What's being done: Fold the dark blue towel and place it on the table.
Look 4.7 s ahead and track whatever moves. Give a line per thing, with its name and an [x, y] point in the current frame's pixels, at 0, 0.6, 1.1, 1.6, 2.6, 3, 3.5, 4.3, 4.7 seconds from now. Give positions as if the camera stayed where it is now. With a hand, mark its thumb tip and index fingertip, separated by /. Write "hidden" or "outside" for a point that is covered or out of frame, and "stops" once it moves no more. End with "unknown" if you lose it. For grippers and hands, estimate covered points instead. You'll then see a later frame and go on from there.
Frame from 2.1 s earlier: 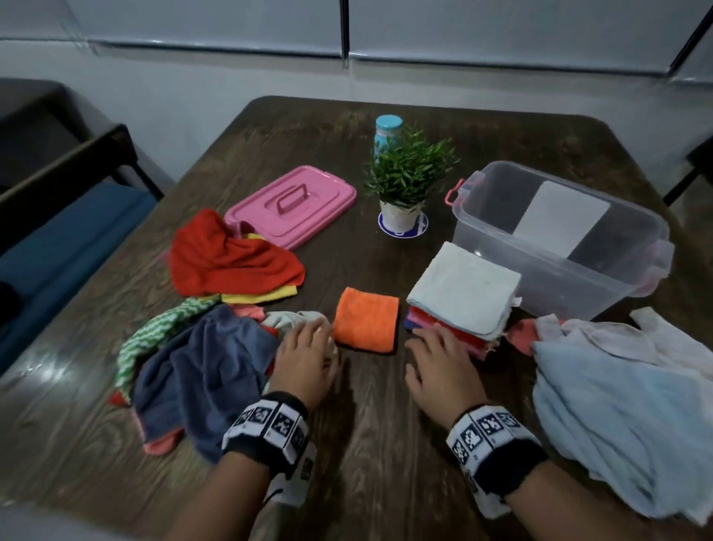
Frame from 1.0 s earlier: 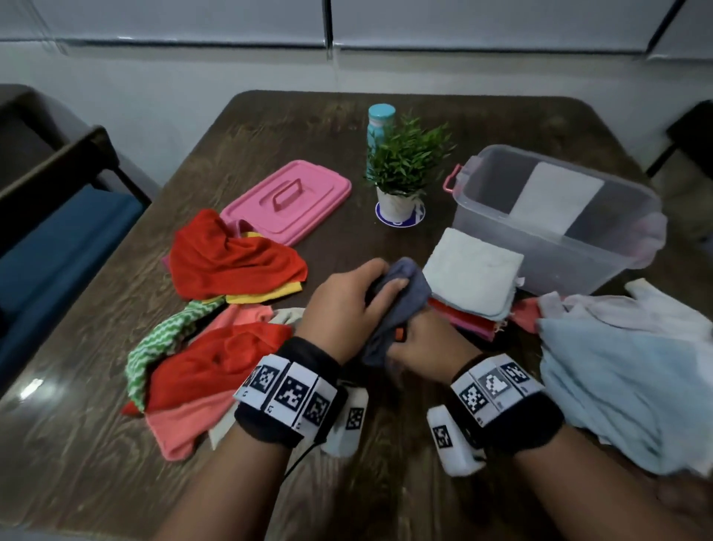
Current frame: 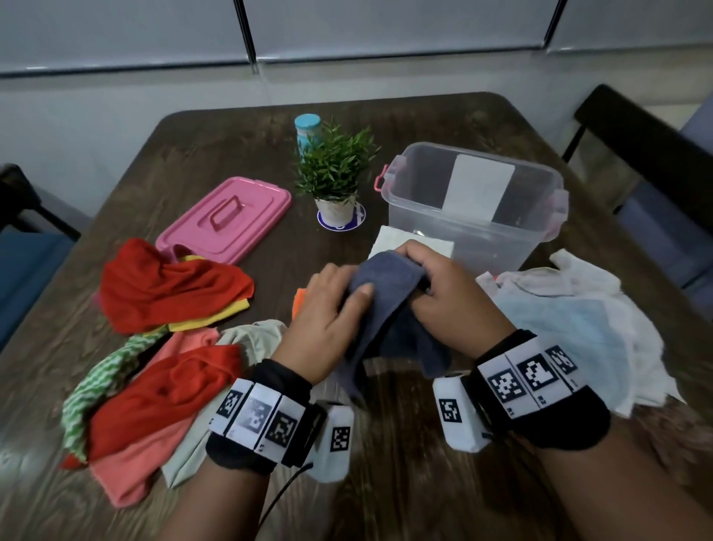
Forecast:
dark blue towel: [388, 312] [385, 317] [379, 295] [375, 318] [391, 429] [392, 432] [393, 433] [389, 386] [387, 382]
left hand: [369, 287]/[374, 288] [294, 263]/[308, 258] [283, 252]/[285, 259] [260, 259]/[276, 259] [307, 356]/[291, 344] [319, 434]/[306, 434] [331, 502]/[297, 500] [325, 408]/[315, 375] [295, 379]/[299, 373]
right hand: [395, 284]/[385, 273] [440, 260]/[439, 261] [494, 236]/[477, 229] [493, 238]/[474, 231] [444, 344]/[452, 321] [448, 414]/[477, 393] [437, 437]/[474, 432] [457, 362]/[474, 354] [471, 350]/[455, 349]

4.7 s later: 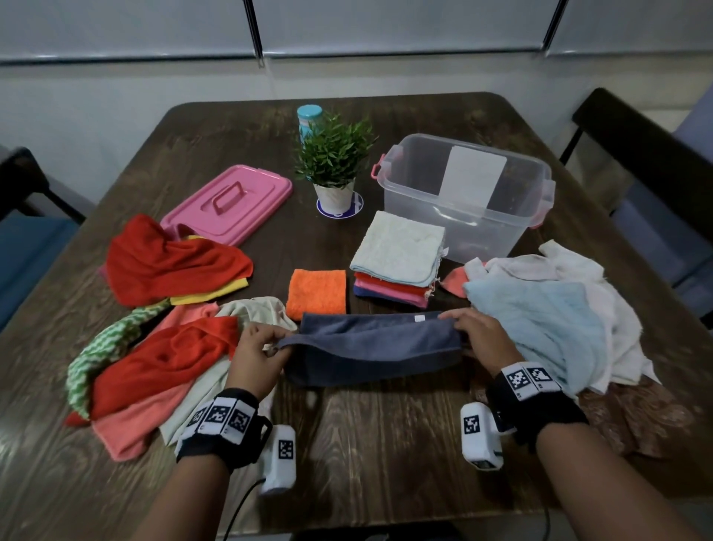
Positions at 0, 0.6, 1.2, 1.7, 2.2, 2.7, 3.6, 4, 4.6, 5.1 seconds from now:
dark blue towel: [374, 348] [377, 350] [378, 391] [378, 389] [378, 380] [377, 379] [371, 380] [369, 376] stops
left hand: [288, 347]/[292, 340] [292, 338]/[296, 341] [293, 380]/[296, 379] [291, 375]/[299, 373] [296, 348]/[302, 348] [302, 346]/[296, 345] [356, 397]/[332, 369] [344, 387]/[315, 343] [307, 374]/[278, 356] [301, 372]/[294, 368]
right hand: [456, 324]/[440, 322] [451, 323]/[452, 327] [450, 371]/[453, 384] [441, 353]/[449, 366] [447, 340]/[449, 357] [442, 340]/[449, 340] [388, 389]/[407, 353] [402, 376]/[418, 333] [385, 380]/[404, 368] [375, 390]/[399, 362]

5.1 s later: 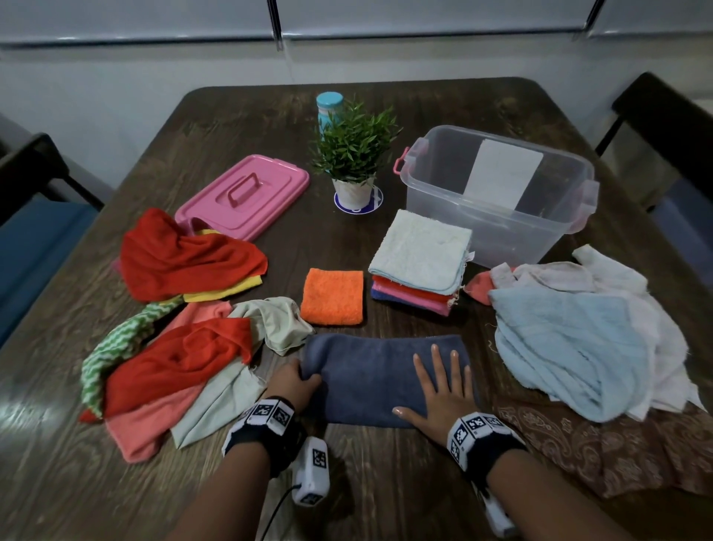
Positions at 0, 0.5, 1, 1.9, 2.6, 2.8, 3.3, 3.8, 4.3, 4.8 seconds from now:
dark blue towel: [384, 379] [372, 380] [397, 376] [427, 372] [430, 365] [425, 365] [423, 364] [421, 373] [425, 245] [426, 230]
left hand: [315, 378]/[308, 373] [314, 372]/[303, 380] [349, 341]/[351, 323] [400, 389]/[396, 344] [416, 395]/[401, 345] [415, 393]/[405, 363] [418, 395]/[395, 342] [392, 379]/[382, 367] [381, 260]/[376, 245] [396, 258]/[394, 218]
right hand: [391, 401]/[416, 371] [407, 391]/[430, 366] [394, 347]/[393, 344] [453, 360]/[455, 370] [458, 364]/[468, 352] [426, 386]/[429, 345] [411, 375]/[431, 343] [437, 365]/[446, 362] [447, 266]/[463, 243] [438, 253]/[459, 216]

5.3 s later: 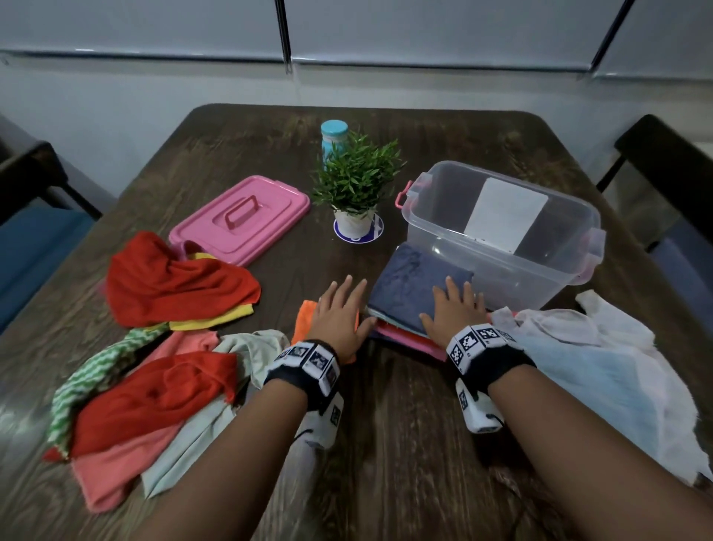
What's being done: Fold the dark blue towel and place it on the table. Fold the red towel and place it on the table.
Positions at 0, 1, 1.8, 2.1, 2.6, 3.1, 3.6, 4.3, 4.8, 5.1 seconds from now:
dark blue towel: [417, 288] [420, 318] stops
red towel: [156, 397] [133, 386] [342, 369] [369, 342] [371, 305] [366, 386] [368, 422] [368, 438] [368, 430] [373, 429]
left hand: [375, 315]/[362, 280] [223, 339]/[214, 346] [366, 295]/[372, 294] [323, 301]/[330, 292] [262, 250]/[245, 249] [274, 282]/[269, 286] [286, 351]/[284, 354] [297, 404]/[289, 413] [294, 412]/[292, 418] [296, 410]/[294, 417]
right hand: [421, 311]/[434, 284] [279, 396]/[281, 383] [371, 292]/[351, 286] [459, 254]/[419, 241] [491, 232]/[490, 241] [463, 292]/[455, 305] [444, 352]/[449, 365] [441, 413]/[454, 419] [437, 414]/[438, 412] [454, 419]/[465, 426]

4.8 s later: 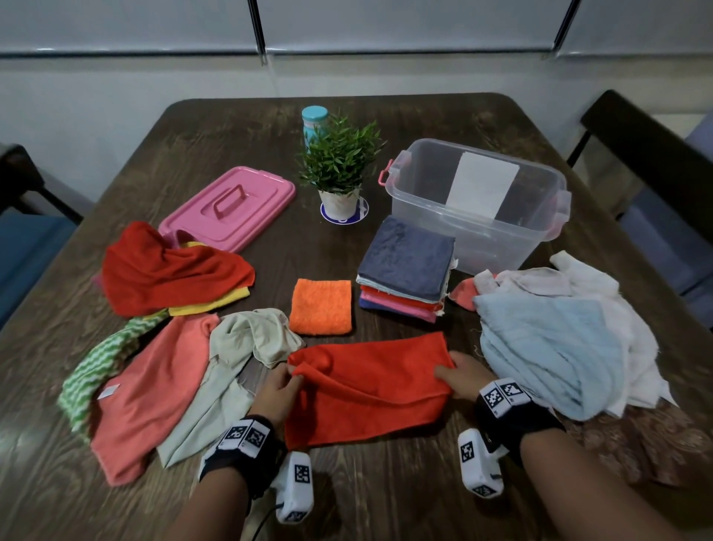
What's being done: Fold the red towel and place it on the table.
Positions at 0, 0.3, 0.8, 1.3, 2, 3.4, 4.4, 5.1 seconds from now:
left hand: [299, 379]/[297, 383] [301, 377]/[300, 382] [305, 354]/[313, 379] [311, 409]/[311, 380] [306, 419]/[313, 376] [326, 377]/[320, 369] [344, 446]/[312, 356] [343, 447]/[308, 355]
right hand: [432, 369]/[432, 368] [447, 373]/[458, 377] [443, 355]/[456, 364] [439, 379]/[455, 365] [436, 411]/[450, 404] [416, 364]/[427, 343] [394, 430]/[410, 355] [401, 425]/[430, 388]

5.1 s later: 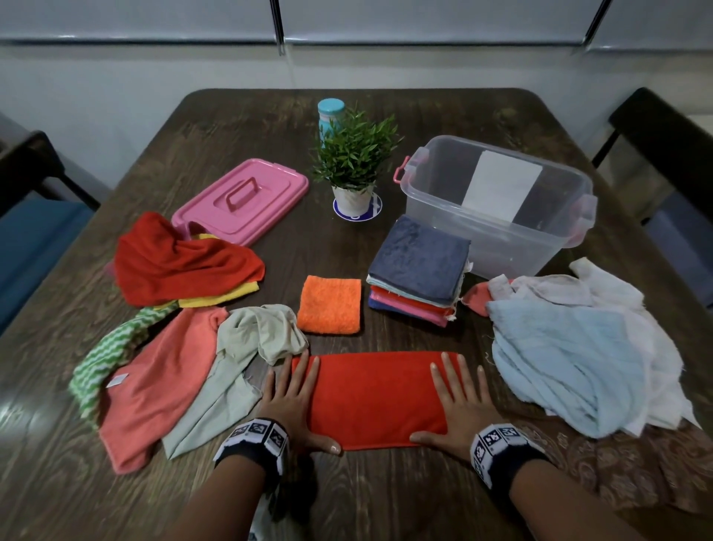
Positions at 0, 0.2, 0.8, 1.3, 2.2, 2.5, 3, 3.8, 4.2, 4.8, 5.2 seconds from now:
red towel: [377, 399] [375, 399] [378, 401] [379, 401] [372, 397] [388, 397] [397, 399] [409, 398] [409, 400] [407, 399] [402, 398]
left hand: [346, 449]/[315, 354] [342, 459]/[320, 358] [319, 416]/[293, 375] [310, 422]/[297, 417] [313, 385]/[319, 341] [375, 392]/[383, 340] [371, 394]/[385, 366] [391, 419]/[401, 375] [396, 405]/[403, 368] [408, 418]/[397, 354] [400, 435]/[385, 360]
right hand: [406, 430]/[438, 393] [400, 439]/[424, 394] [409, 428]/[426, 368] [416, 422]/[435, 373] [398, 376]/[394, 365] [389, 352]/[378, 366] [417, 381]/[411, 373] [447, 377]/[441, 370] [448, 382]/[453, 371] [418, 393]/[419, 359] [396, 417]/[409, 377]

